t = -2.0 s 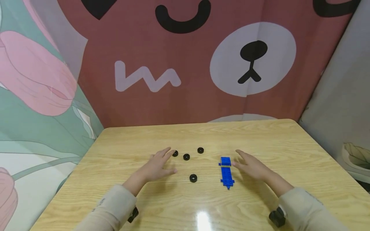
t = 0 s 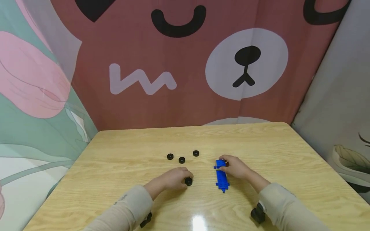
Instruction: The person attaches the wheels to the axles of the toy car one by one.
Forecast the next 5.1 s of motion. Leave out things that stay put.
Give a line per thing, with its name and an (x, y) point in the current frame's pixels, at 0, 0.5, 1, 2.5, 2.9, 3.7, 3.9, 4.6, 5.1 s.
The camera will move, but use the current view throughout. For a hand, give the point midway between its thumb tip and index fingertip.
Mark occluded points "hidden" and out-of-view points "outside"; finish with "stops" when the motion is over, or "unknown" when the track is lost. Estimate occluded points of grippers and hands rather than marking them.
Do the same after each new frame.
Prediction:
blue toy car chassis: (221, 175) (221, 175) (218, 173) (210, 172) (210, 172) (208, 174) stops
black toy wheel: (188, 182) (188, 181) (189, 173) (199, 158) (200, 158) (200, 159) (200, 160) (203, 159) (202, 162)
left hand: (192, 183) (190, 183) (192, 175) (201, 159) stops
right hand: (221, 164) (218, 163) (217, 160) (211, 158) (211, 158) (211, 161) stops

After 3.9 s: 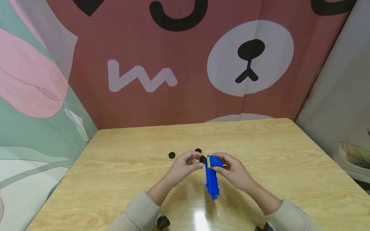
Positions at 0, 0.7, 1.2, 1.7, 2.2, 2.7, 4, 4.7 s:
black toy wheel: (203, 160) (206, 160) (205, 162) (205, 162) (207, 163) (209, 165) (209, 163) (208, 166)

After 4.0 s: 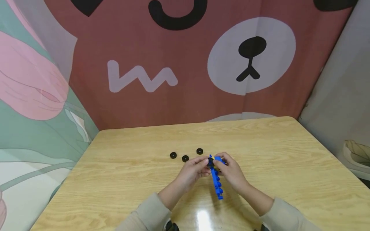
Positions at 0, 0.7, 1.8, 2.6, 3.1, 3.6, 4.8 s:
blue toy car chassis: (216, 176) (215, 180) (209, 175) (208, 174) (208, 171) (213, 171) (216, 168)
black toy wheel: (210, 163) (209, 167) (204, 162) (204, 160) (205, 158) (210, 158) (214, 155)
left hand: (211, 160) (211, 164) (205, 160) (205, 158) (202, 157) (190, 159) (173, 155)
right hand: (214, 161) (213, 164) (210, 162) (212, 160) (212, 158) (217, 159) (221, 157)

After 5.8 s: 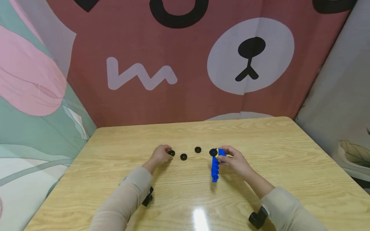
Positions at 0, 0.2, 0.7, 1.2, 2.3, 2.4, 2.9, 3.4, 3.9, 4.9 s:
black toy wheel: (172, 153) (172, 153) (169, 153) (176, 153) (201, 163) (202, 163) (205, 165) (206, 167) (208, 167) (210, 169)
left hand: (174, 153) (174, 154) (171, 154) (178, 154) (203, 164) (204, 164) (209, 167) (211, 169) (210, 165) (213, 167)

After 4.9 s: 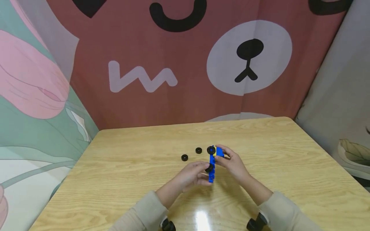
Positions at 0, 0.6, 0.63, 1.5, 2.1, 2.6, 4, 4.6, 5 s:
black toy wheel: (209, 168) (207, 168) (207, 168) (206, 167) (210, 169) (209, 171) (205, 171) (204, 169) (201, 172)
left hand: (213, 167) (209, 164) (209, 164) (210, 163) (212, 164) (212, 164) (207, 165) (208, 165) (205, 164)

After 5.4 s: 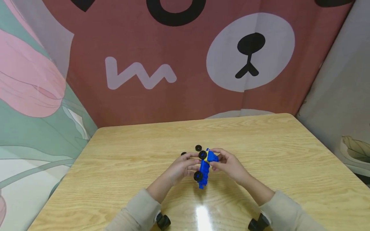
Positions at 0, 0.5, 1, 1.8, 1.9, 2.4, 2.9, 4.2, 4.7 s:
blue toy car chassis: (205, 167) (204, 170) (201, 171) (196, 170) (195, 168) (192, 167) (189, 165) (186, 161) (187, 161)
black toy wheel: (202, 155) (201, 156) (198, 158) (191, 158) (190, 158) (185, 158) hidden hidden hidden
black toy wheel: (198, 176) (197, 178) (192, 179) (187, 178) (187, 177) (184, 176) (181, 175) (177, 172) (179, 171)
left hand: (201, 158) (201, 158) (201, 159) (198, 157) (197, 156) (191, 154) (188, 153) (182, 151) (184, 151)
right hand: (211, 158) (209, 158) (207, 160) (203, 158) (204, 156) (210, 153) (205, 150) (199, 149) (202, 150)

